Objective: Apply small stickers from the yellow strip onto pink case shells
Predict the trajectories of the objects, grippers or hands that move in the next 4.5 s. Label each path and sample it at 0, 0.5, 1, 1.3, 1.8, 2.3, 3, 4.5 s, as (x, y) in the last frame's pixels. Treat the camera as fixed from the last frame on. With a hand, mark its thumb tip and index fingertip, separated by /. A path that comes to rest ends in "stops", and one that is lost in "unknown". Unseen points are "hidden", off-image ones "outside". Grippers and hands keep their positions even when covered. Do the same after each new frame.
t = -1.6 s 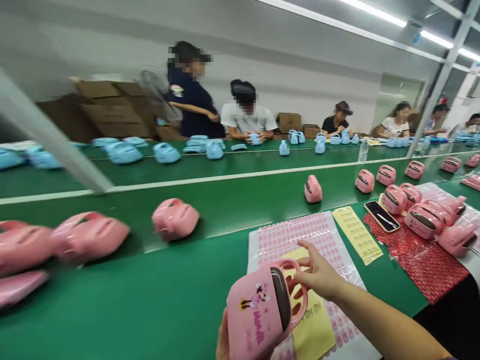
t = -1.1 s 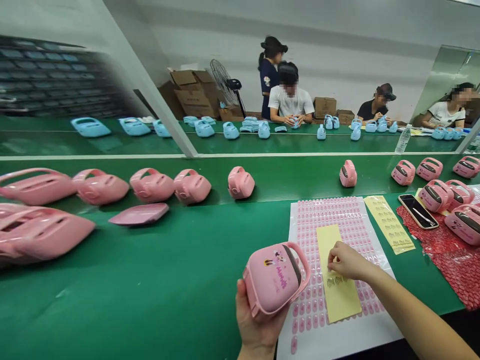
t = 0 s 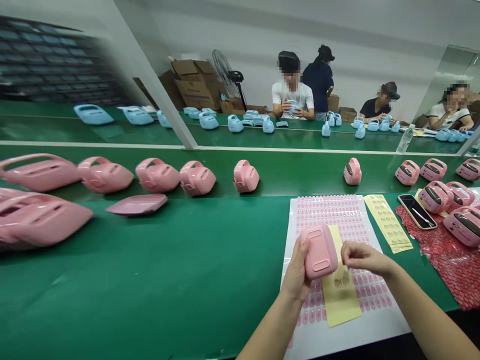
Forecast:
pink case shell with handle: (319, 252) (327, 256) (328, 257) (328, 258) (326, 255) (319, 249) (295, 253) (310, 277)
left hand: (311, 235)/(313, 231) (323, 240)/(319, 230) (324, 240)/(319, 230) (323, 240)/(319, 230) (332, 254)/(317, 233) (319, 243)/(316, 232) (277, 241)/(286, 233) (293, 261)/(297, 250)
right hand: (344, 262)/(348, 265) (329, 248)/(331, 249) (328, 248)/(332, 249) (329, 248)/(333, 249) (346, 232)/(345, 237) (294, 335)/(284, 328) (293, 351)/(279, 331) (389, 327)/(379, 309)

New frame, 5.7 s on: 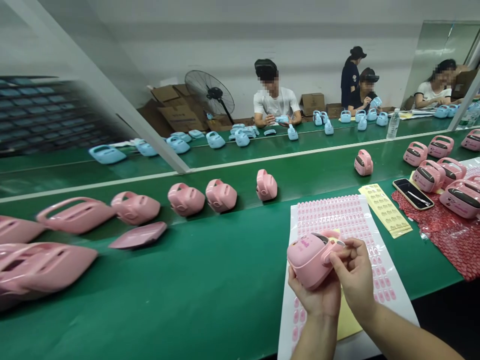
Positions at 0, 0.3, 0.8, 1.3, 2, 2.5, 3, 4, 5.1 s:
pink case shell with handle: (313, 260) (314, 261) (316, 260) (316, 261) (316, 261) (315, 263) (325, 267) (332, 279) (328, 183)
left hand: (297, 259)/(313, 241) (304, 260)/(316, 239) (305, 259)/(312, 242) (307, 260)/(316, 241) (309, 260)/(320, 241) (305, 260)/(309, 246) (322, 294)/(301, 246) (332, 304)/(321, 256) (307, 299)/(304, 265)
right hand: (330, 255)/(341, 245) (333, 254)/(335, 247) (336, 252)/(343, 240) (333, 250)/(342, 240) (331, 255)/(330, 246) (337, 242)/(353, 214) (347, 243)/(342, 215) (341, 270)/(321, 240) (337, 175)/(339, 162)

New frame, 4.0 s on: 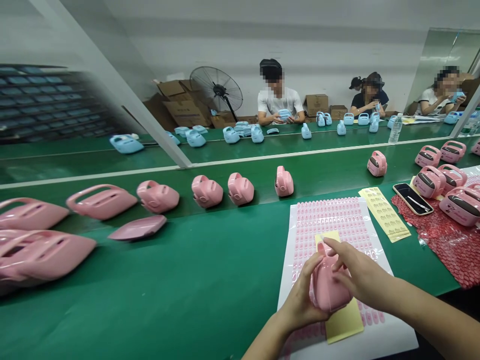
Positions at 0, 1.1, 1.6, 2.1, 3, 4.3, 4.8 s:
pink case shell with handle: (329, 281) (327, 183) (354, 168) stops
pink case shell with handle: (283, 182) (283, 182) (283, 182) (288, 188) (306, 259) (325, 258) hidden
left hand: (327, 306)/(319, 257) (302, 300)/(301, 266) unknown
right hand: (338, 272)/(320, 241) (338, 177)/(340, 164) (311, 165)/(317, 156) (306, 183)/(314, 168) (348, 273)/(343, 280) (342, 254)/(347, 256) (335, 253)/(339, 254)

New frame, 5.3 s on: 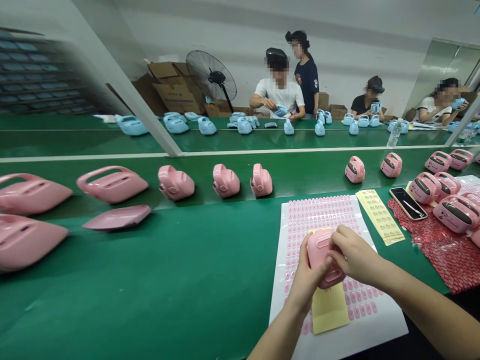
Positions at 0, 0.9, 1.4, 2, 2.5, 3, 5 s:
pink case shell with handle: hidden (321, 263) (315, 260) (315, 257) (313, 257) (315, 257) (320, 293)
right hand: (331, 253)/(333, 257) (375, 321)/(363, 294) (378, 326)/(362, 323) (339, 249)/(347, 239) (338, 255)/(341, 249) (340, 264)/(336, 244) (337, 237)/(335, 217)

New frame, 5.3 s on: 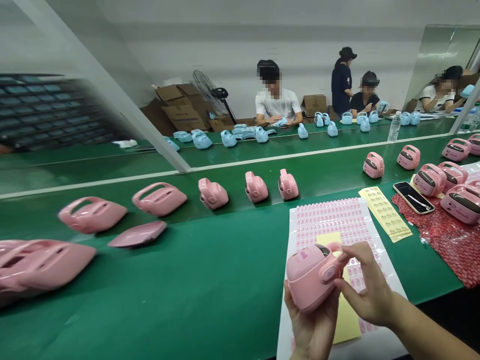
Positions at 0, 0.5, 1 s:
right hand: (340, 276)/(340, 246) (336, 274)/(327, 258) (335, 272)/(321, 260)

